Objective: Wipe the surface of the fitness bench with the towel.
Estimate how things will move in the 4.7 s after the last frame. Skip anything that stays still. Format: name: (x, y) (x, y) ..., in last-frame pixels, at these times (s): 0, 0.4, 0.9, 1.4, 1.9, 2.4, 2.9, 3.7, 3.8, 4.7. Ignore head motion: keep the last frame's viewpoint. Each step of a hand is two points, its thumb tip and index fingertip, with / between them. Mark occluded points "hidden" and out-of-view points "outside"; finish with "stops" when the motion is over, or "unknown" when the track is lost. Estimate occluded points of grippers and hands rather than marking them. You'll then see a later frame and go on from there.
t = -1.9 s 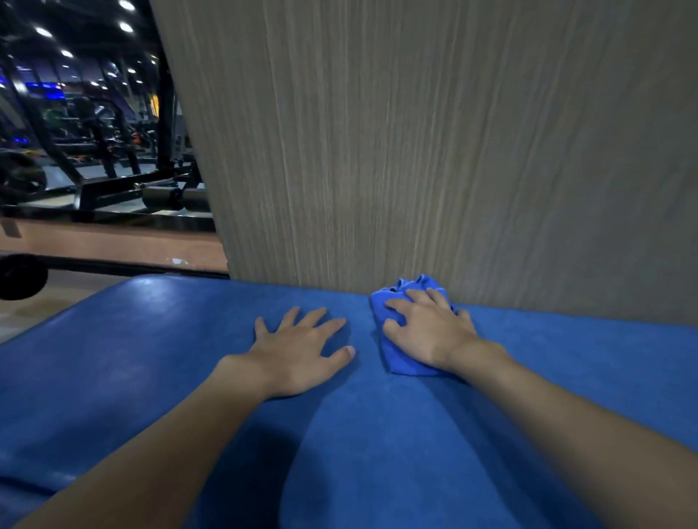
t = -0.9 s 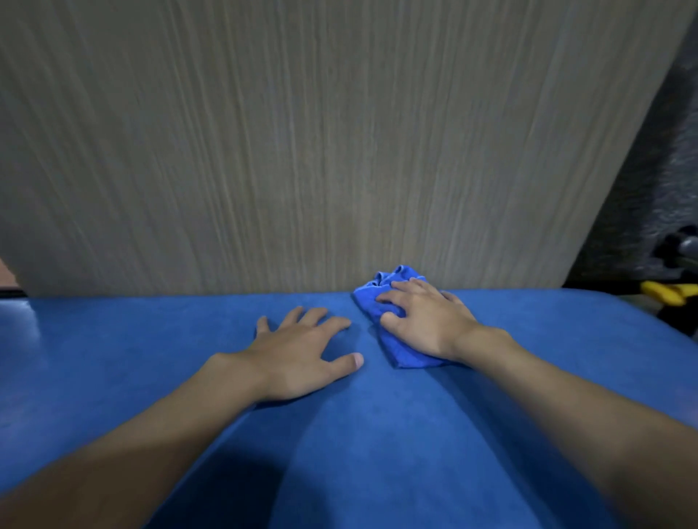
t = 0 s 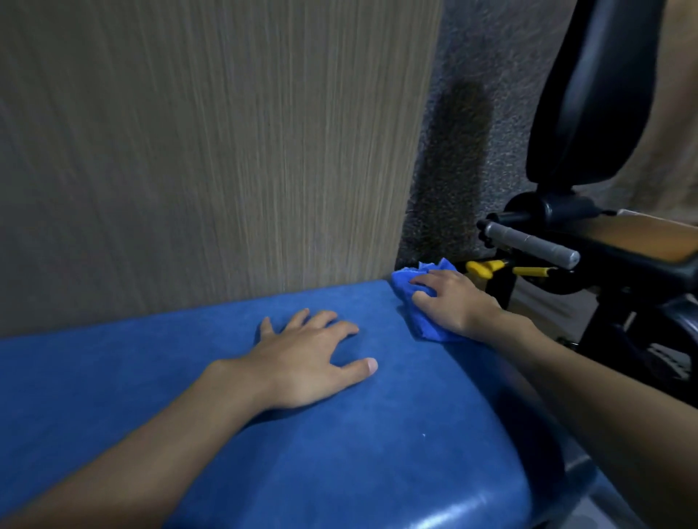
blue towel: (433, 300) (467, 328) (427, 356) (330, 382) (240, 400) (209, 400) (62, 430) outside outside hidden
left hand: (375, 360)/(359, 325) (368, 365)/(358, 325) (327, 389)/(321, 342) (224, 418)/(231, 366) (200, 378)/(207, 344) (255, 381)/(260, 352) (109, 410)/(134, 379) outside outside unknown
right hand: (412, 290)/(406, 285) (452, 313)/(460, 287) (403, 348)/(412, 316) (297, 378)/(315, 335) (275, 357)/(278, 319) (284, 371)/(284, 346) (176, 416)/(195, 371) outside outside unknown

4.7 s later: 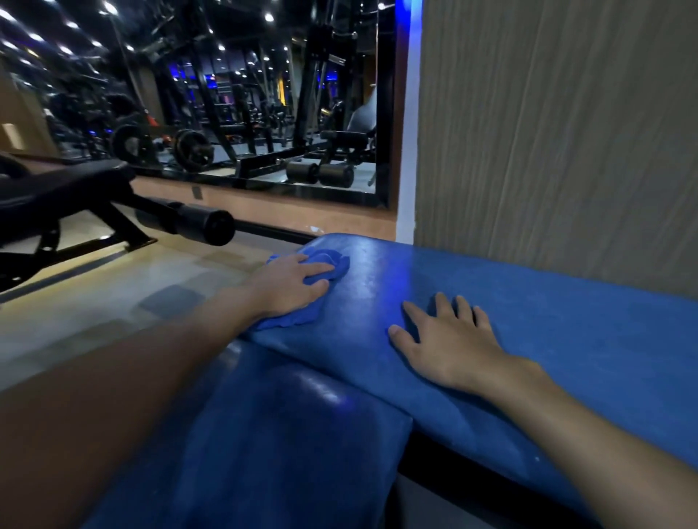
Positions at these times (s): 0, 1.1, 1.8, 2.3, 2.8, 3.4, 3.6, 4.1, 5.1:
blue towel: (302, 288) (466, 371) (687, 449) outside outside hidden hidden hidden outside
left hand: (328, 283)/(332, 269) (522, 372)/(497, 344) outside/(660, 362) (608, 420)/(587, 369) outside unknown
right hand: (390, 326)/(401, 306) (630, 433)/(589, 375) outside (676, 453)/(644, 416) outside unknown

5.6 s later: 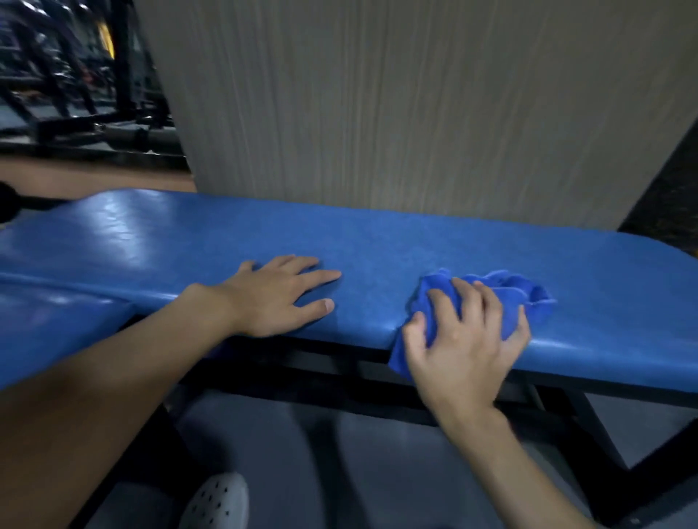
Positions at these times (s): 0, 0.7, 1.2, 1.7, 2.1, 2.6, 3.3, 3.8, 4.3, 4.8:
blue towel: (464, 316) (287, 297) (171, 280) (148, 262) (114, 251) (64, 251) outside (51, 206) (135, 190) (169, 201)
left hand: (336, 301)/(339, 269) (190, 284)/(197, 253) (50, 263)/(62, 233) (183, 261)/(179, 250) (149, 251)/(119, 224) (116, 240)/(71, 226) (38, 222)/(17, 220) (62, 196)/(68, 192) (149, 183)/(156, 181) (188, 200)/(193, 199)
right hand: (425, 317)/(436, 301) (242, 304)/(261, 291) (95, 277)/(124, 268) (228, 259)/(244, 260) (181, 241)/(186, 250) (148, 245)/(161, 244) (116, 243)/(127, 231) (142, 228)/(152, 216) (141, 224)/(148, 211) (240, 204)/(244, 207)

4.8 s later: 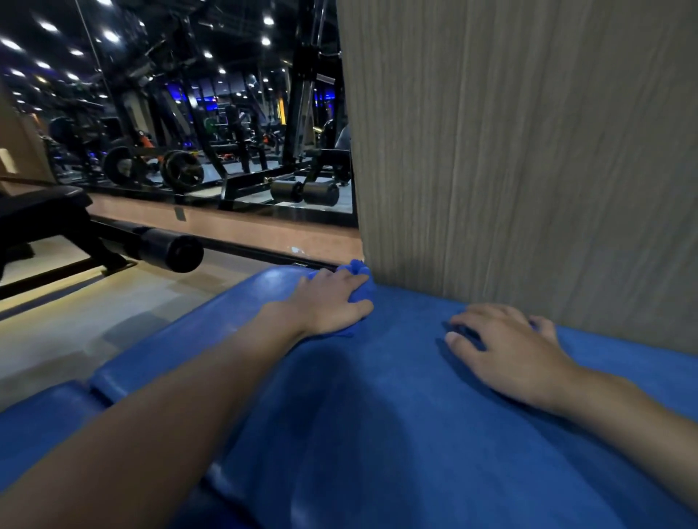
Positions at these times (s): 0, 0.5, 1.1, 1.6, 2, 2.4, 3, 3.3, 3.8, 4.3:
blue towel: (338, 298) (395, 306) (442, 320) (485, 332) (606, 364) (660, 382) outside outside outside outside
left hand: (363, 303)/(363, 293) (420, 304)/(422, 286) (474, 316)/(467, 297) (515, 330)/(513, 309) (678, 372)/(638, 340) (636, 353)/(623, 332) (592, 360)/(589, 333) outside outside outside
right hand: (445, 329)/(443, 323) (516, 351)/(509, 324) (569, 363)/(556, 333) (655, 377)/(636, 346) outside outside (656, 369)/(634, 344) outside outside outside

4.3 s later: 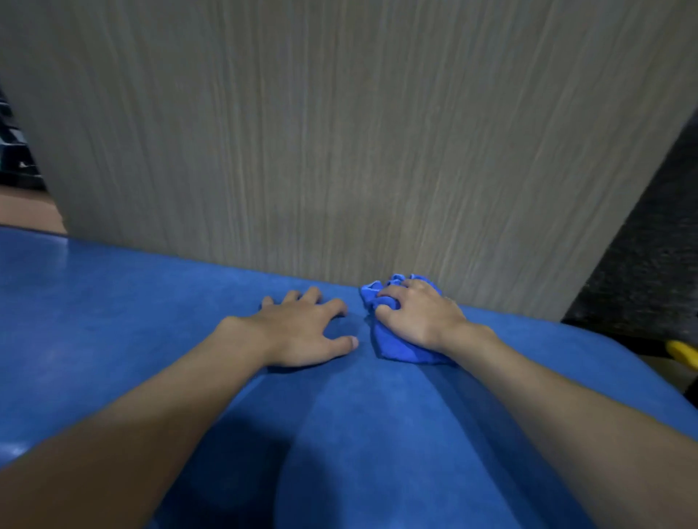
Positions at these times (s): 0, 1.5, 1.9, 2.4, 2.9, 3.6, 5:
blue towel: (406, 321) outside outside (639, 488) outside outside outside
left hand: (357, 337)/(347, 314) (621, 424)/(601, 385) outside (656, 378)/(670, 327) outside outside unknown
right hand: (379, 304)/(373, 305) outside outside outside outside outside outside

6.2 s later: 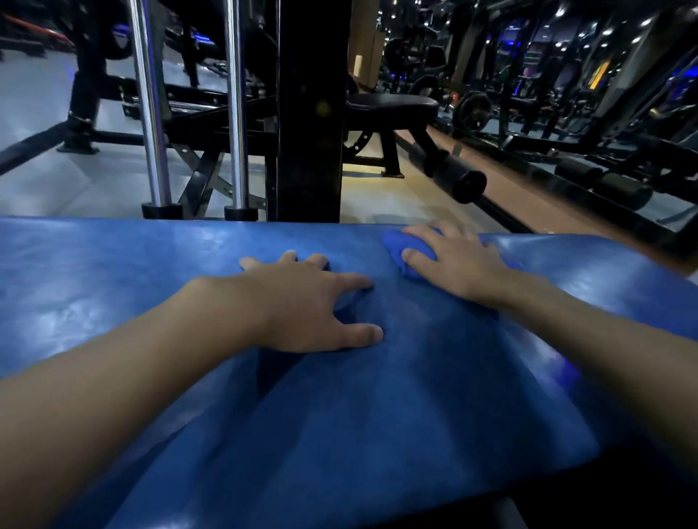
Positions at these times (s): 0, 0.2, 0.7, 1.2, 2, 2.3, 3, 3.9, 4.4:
blue towel: (434, 256) (407, 230) (490, 353) (435, 291) (437, 322) (479, 381) (379, 235) (410, 310) (359, 241)
left hand: (386, 330)/(374, 280) (380, 328)/(370, 277) (369, 327)/(356, 279) (337, 337)/(328, 284) (330, 338)/(324, 280) (319, 327)/(312, 272) (305, 333)/(303, 279) (291, 342)/(291, 283) (288, 337)/(290, 283)
right hand: (407, 249)/(403, 229) (386, 223)/(380, 211) (452, 355)/(429, 305) (399, 292)/(394, 262) (397, 328)/(387, 289) (442, 411)/(413, 322) (338, 232)/(343, 218) (365, 312)/(355, 272) (315, 237)/(319, 220)

